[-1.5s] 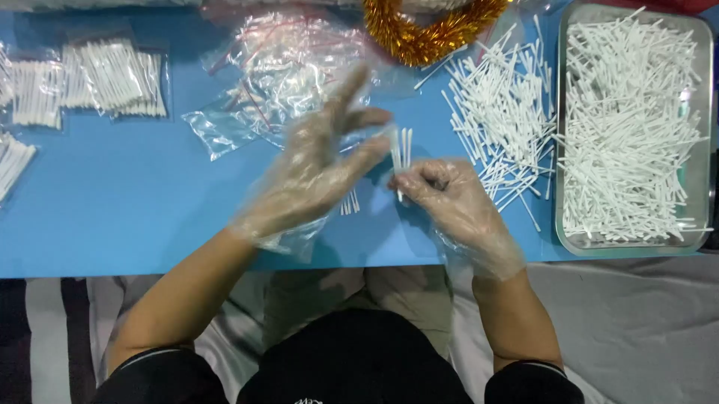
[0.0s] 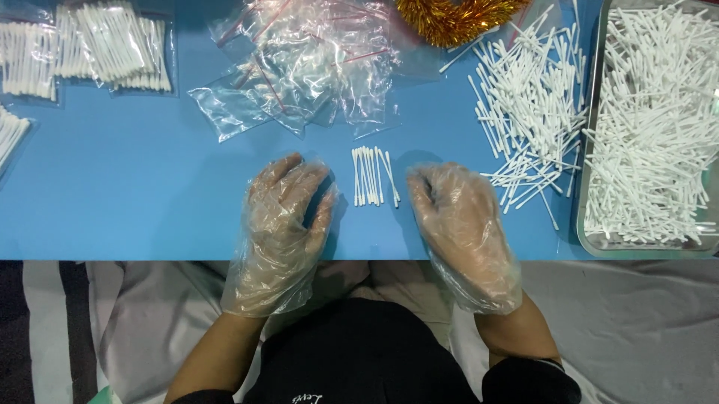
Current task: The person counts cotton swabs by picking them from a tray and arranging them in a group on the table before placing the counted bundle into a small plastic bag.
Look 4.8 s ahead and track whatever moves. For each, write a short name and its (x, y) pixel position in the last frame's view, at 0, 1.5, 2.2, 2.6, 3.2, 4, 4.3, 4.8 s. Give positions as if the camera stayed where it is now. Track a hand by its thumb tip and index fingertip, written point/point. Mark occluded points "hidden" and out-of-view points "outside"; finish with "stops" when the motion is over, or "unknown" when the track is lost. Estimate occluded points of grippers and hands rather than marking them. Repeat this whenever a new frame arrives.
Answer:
left hand: (335, 193)/(329, 171) (458, 95)/(464, 75) (472, 84)/(485, 68) (482, 80)/(492, 68) (507, 64)/(493, 94) (497, 21)/(480, 47) (493, 29)/(474, 60) (493, 29)/(478, 57)
right hand: (409, 181)/(415, 185) (558, 81)/(573, 76) (561, 89)/(555, 94) (578, 84)/(580, 73) (506, 97)/(505, 83) (545, 81)/(545, 75) (518, 77)/(536, 63) (541, 69)/(545, 68)

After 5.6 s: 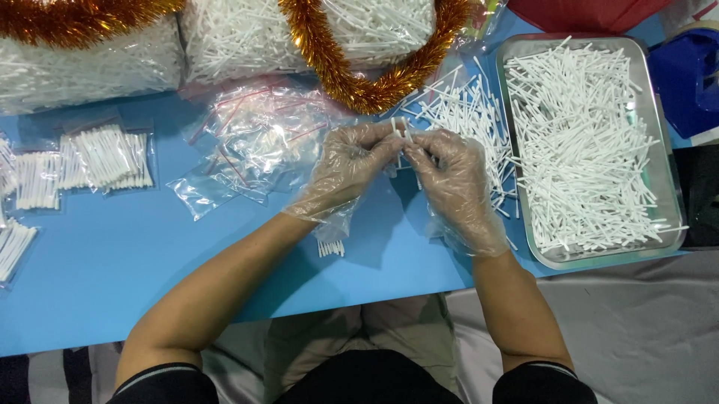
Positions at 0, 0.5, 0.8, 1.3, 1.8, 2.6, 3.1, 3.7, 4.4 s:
small bunch of cotton swabs: (399, 144) (394, 134) (396, 137) (398, 143) (393, 137) (388, 135) (389, 139) (368, 123) (377, 135)
left hand: (401, 134)/(402, 125) (391, 122)/(397, 120) (397, 125)/(404, 126) (398, 124)/(401, 124) (394, 120)/(396, 132) (385, 127)/(385, 146) (392, 140)/(391, 153) (371, 115)/(372, 132) (376, 136)/(381, 139)
right hand: (402, 142)/(402, 149) (406, 134)/(417, 163) (410, 125)/(416, 158) (397, 140)/(411, 173) (392, 154)/(401, 169) (390, 164)/(394, 171) (397, 161)/(400, 178) (391, 182)/(399, 179) (404, 154)/(402, 164)

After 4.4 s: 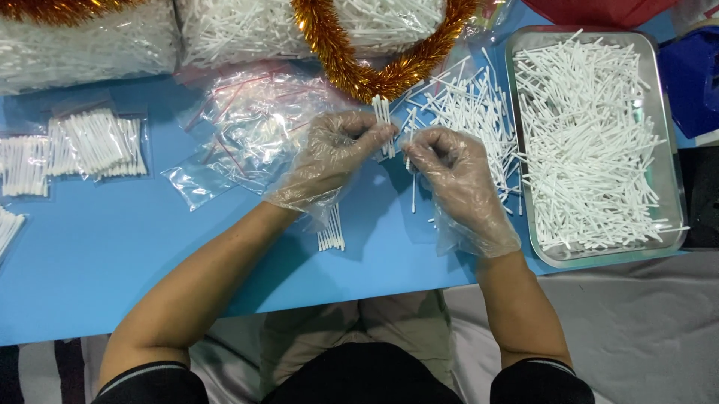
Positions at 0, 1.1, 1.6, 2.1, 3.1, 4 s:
small bunch of cotton swabs: (384, 126) (385, 152) (321, 210) (321, 224) hidden hidden
left hand: (383, 127)/(388, 130) (392, 146)/(391, 145) (327, 208)/(325, 215) (294, 227)/(296, 218) (305, 246)/(290, 234) (369, 147)/(361, 132)
right hand: (411, 147)/(409, 157) (383, 163)/(382, 176) (321, 223)/(328, 233) (323, 232)/(327, 249) (353, 226)/(361, 222) (415, 146)/(417, 151)

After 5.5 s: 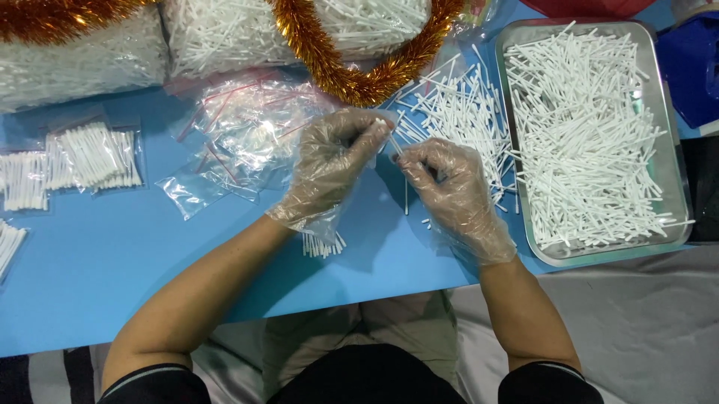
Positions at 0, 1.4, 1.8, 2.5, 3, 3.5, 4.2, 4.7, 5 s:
small bunch of cotton swabs: (393, 143) (375, 131) (383, 136) (376, 127) (382, 136) (373, 134) stops
left hand: (383, 123)/(394, 128) (379, 128)/(381, 133) (386, 133)/(387, 137) (379, 129)/(380, 126) (385, 135)/(385, 139) (376, 132)/(376, 140) (375, 129)/(374, 139) (378, 130)/(375, 138) (380, 130)/(378, 135)
right hand: (404, 157)/(400, 169) (405, 147)/(407, 163) (392, 148)/(389, 157) (383, 151)/(382, 165) (382, 155)/(384, 172) (369, 179)/(378, 180) (426, 155)/(442, 141) (435, 152)/(437, 145) (439, 135)/(436, 137)

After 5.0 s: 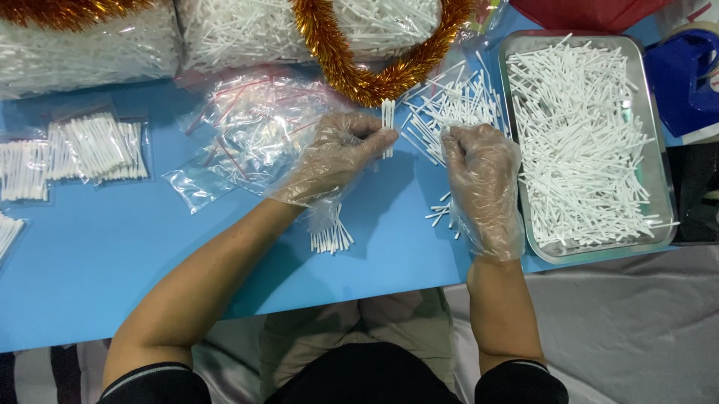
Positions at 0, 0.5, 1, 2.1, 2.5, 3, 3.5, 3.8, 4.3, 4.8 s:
small bunch of cotton swabs: (388, 128) (389, 132) (394, 133) (410, 147) (412, 148) (409, 161) (371, 207) (355, 217) hidden hidden
left hand: (392, 128)/(389, 133) (398, 133)/(395, 141) (401, 135)/(397, 145) (412, 154)/(412, 154) (412, 155)/(412, 157) (411, 167)/(409, 172) (339, 199)/(334, 197) (319, 247)/(302, 231) (333, 249)/(315, 227) (289, 204)/(276, 188)
right hand: (447, 134)/(445, 137) (451, 131)/(445, 145) (441, 141)/(447, 120) (408, 146)/(416, 139) (413, 145)/(417, 150) (393, 147)/(408, 171) (354, 191)/(379, 214) (342, 211)/(357, 221) (352, 217)/(351, 212) (405, 161)/(412, 166)

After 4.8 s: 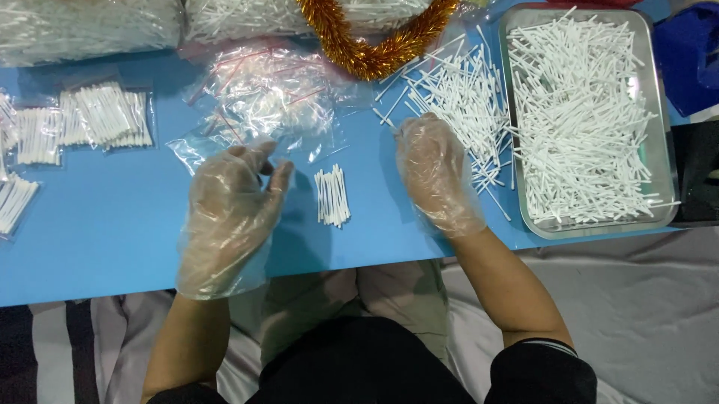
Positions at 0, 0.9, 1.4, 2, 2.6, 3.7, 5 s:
small bunch of cotton swabs: hidden (380, 81) (373, 100) (345, 94) (335, 87) (334, 91) (333, 94)
left hand: (290, 165)/(278, 150) (394, 77)/(392, 93) (381, 83)/(378, 88) (342, 77)/(355, 78) (337, 82)/(350, 76) (336, 85)/(347, 78) (334, 88)/(346, 82)
right hand: (408, 128)/(415, 134) (387, 101)/(383, 114) (379, 118)/(381, 130) (388, 110)/(413, 105) (374, 148)/(385, 153) (349, 204)/(374, 199) (370, 198)/(390, 201)

